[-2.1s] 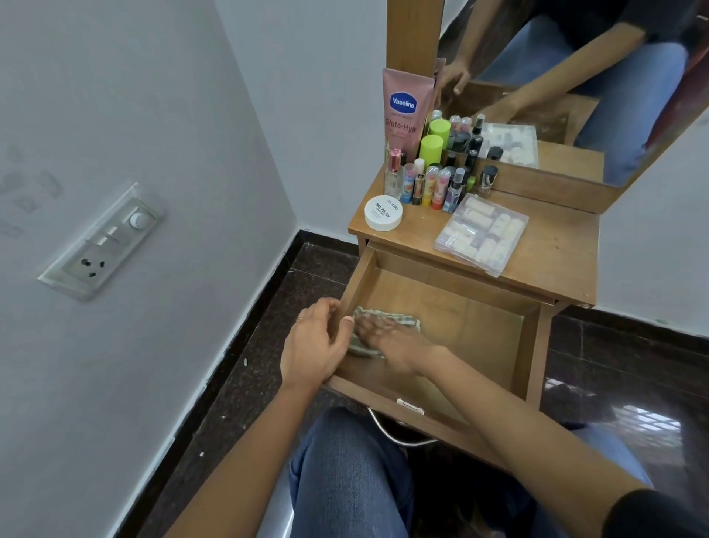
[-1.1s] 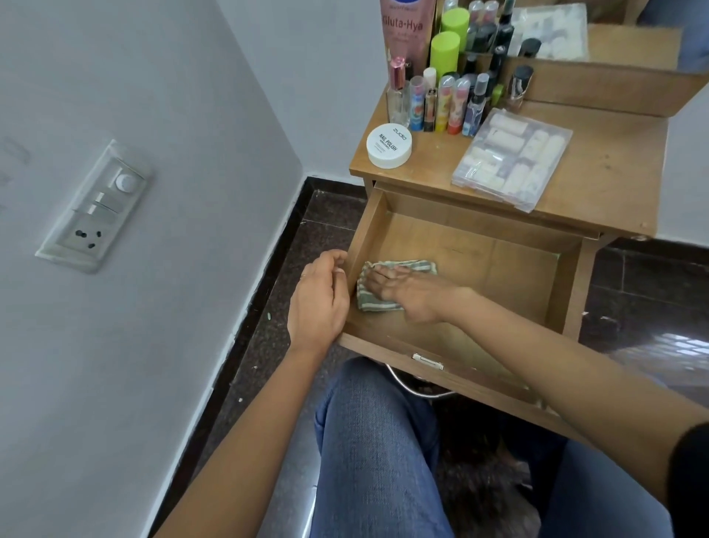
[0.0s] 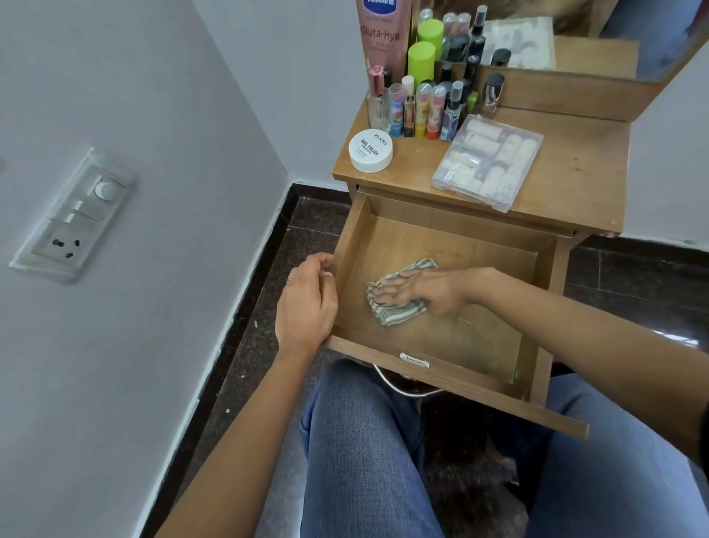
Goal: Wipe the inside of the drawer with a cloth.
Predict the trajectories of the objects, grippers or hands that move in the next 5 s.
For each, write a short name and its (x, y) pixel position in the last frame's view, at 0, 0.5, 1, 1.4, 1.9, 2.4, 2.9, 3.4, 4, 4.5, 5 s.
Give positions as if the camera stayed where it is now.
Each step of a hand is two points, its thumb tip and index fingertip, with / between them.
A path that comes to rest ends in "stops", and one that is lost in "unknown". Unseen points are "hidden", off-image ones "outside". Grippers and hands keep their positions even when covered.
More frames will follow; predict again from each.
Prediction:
green and white checked cloth: (401, 292) (372, 305) (370, 302) (400, 311) (389, 307) (393, 306) (372, 298) (369, 302) (368, 297) (369, 294) (370, 291)
right hand: (432, 292)/(375, 294) (395, 320)/(352, 319) (391, 319)/(360, 322) (431, 318)/(377, 321) (414, 321)/(365, 316) (413, 319)/(361, 307) (396, 306)/(348, 305) (396, 319)/(359, 329) (375, 318)/(341, 315) (375, 323)/(336, 313) (382, 316)/(341, 308)

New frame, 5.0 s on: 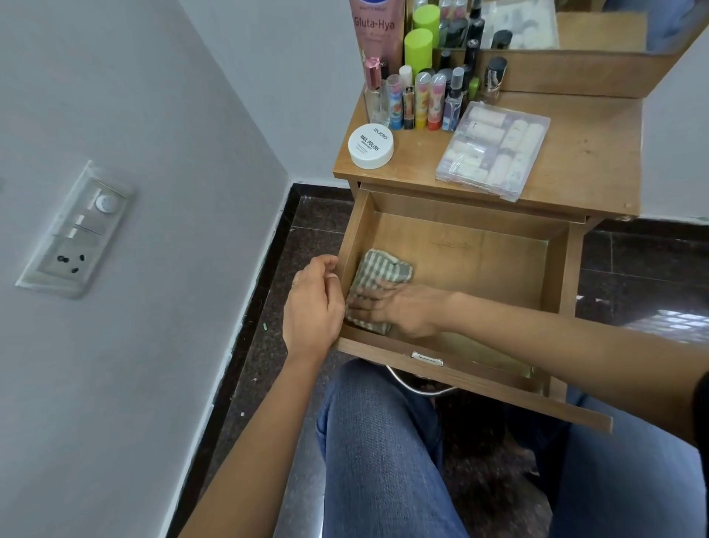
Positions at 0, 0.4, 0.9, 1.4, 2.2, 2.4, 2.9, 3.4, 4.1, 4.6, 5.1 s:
green and white checked cloth: (378, 289) (376, 292) (393, 298) (376, 289) (374, 291) (377, 293) (385, 279) (419, 268) (429, 254) (425, 305) (385, 258)
right hand: (391, 314)/(349, 308) (390, 322)/(348, 319) (421, 321)/(368, 322) (376, 321)/(339, 318) (400, 314)/(348, 317) (397, 316)/(350, 319) (411, 303)/(362, 304) (454, 284)/(396, 290) (462, 269)/(403, 270) (459, 317)/(402, 329) (406, 275)/(359, 274)

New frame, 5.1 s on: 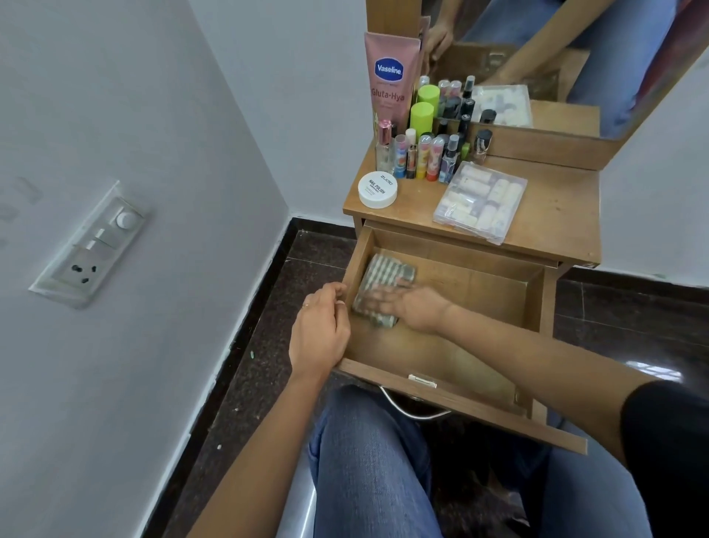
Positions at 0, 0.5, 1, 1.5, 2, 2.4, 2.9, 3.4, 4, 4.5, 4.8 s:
green and white checked cloth: (383, 288) (402, 265) (396, 267) (421, 272) (484, 295) (404, 268) (383, 323) (399, 267) (414, 318) (386, 300) (413, 334)
right hand: (402, 305)/(359, 301) (393, 282)/(377, 250) (398, 282)/(374, 261) (413, 286)/(401, 258) (462, 307)/(469, 276) (389, 292)/(382, 255) (381, 348)/(350, 321) (398, 286)/(373, 255) (435, 329)/(387, 323) (408, 315)/(363, 309) (447, 349)/(394, 352)

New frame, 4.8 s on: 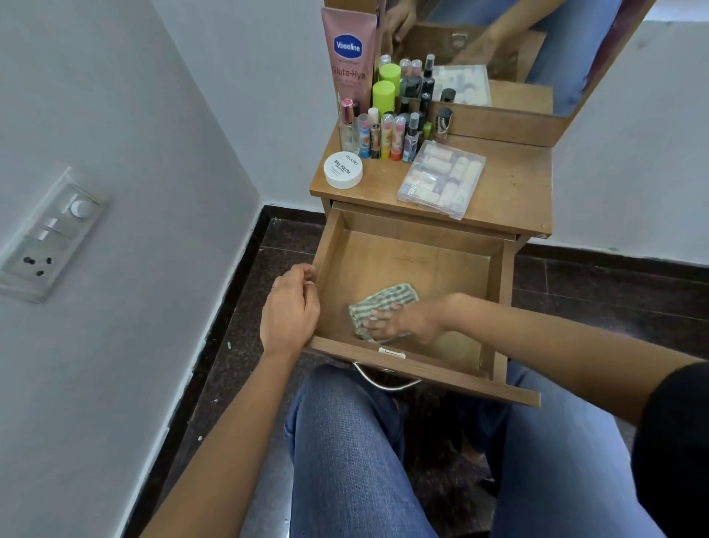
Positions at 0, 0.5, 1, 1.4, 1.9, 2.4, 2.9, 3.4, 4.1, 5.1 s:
green and white checked cloth: (383, 311) (413, 284) (434, 285) (357, 304) (352, 303) (430, 320) (368, 307) (364, 307) (441, 323) (356, 280)
right hand: (416, 322)/(366, 329) (443, 292)/(389, 292) (462, 292)/(414, 297) (384, 316)/(343, 324) (384, 322)/(337, 323) (472, 331)/(421, 347) (395, 315)/(363, 333) (390, 320)/(358, 332) (477, 325)/(439, 351) (368, 293)/(333, 293)

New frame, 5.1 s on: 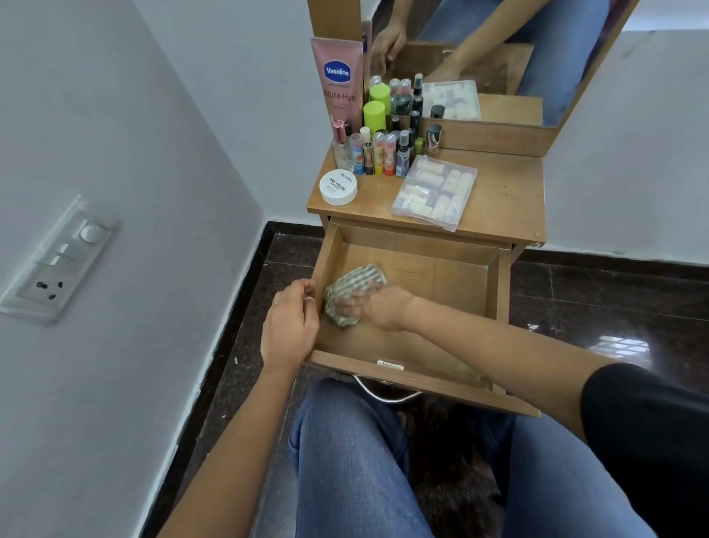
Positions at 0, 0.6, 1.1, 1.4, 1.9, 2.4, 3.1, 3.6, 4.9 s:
green and white checked cloth: (354, 294) (369, 260) (383, 261) (451, 277) (369, 276) (377, 261) (457, 302) (437, 312) (466, 281)
left hand: (305, 298)/(311, 283) (305, 296)/(311, 282) (303, 297)/(309, 281) (303, 296)/(309, 281) (306, 299)/(310, 283) (305, 298)/(311, 283) (307, 298)/(312, 282) (343, 302)/(339, 283) (483, 294)/(481, 264)
right hand: (368, 306)/(333, 307) (368, 273)/(341, 255) (381, 273)/(359, 246) (440, 285)/(432, 254) (364, 300)/(346, 262) (375, 276)/(358, 248) (448, 309)/(456, 275) (501, 297)/(497, 269) (508, 282)/(495, 289)

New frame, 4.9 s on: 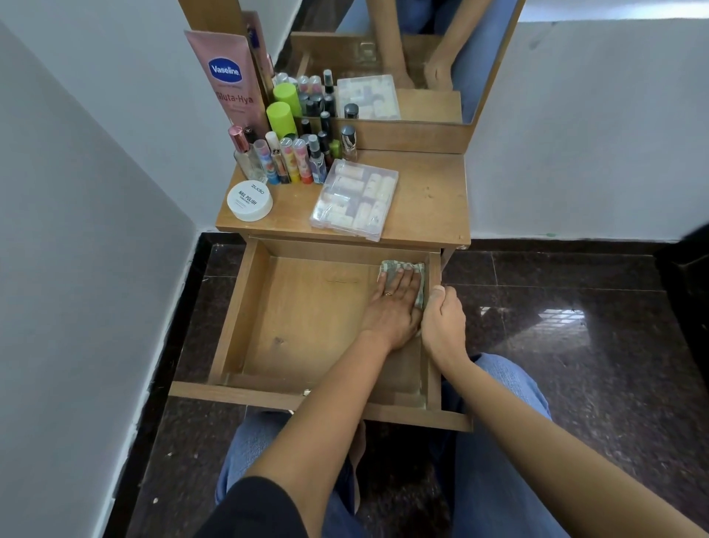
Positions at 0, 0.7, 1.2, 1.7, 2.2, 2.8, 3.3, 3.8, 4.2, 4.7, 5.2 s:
green and white checked cloth: (401, 287) (399, 293) (397, 304) (390, 364) (343, 358) (392, 366) (390, 317) (389, 331) (394, 312) (400, 283) (339, 287)
left hand: (418, 300)/(414, 268) (417, 298)/(416, 268) (402, 318)/(417, 289) (382, 378)/(415, 382) (325, 364)/(363, 376) (382, 376)/(419, 387) (383, 332)/(417, 314) (387, 345)/(417, 325) (402, 321)/(415, 292) (415, 292)/(411, 258) (349, 286)/(341, 257)

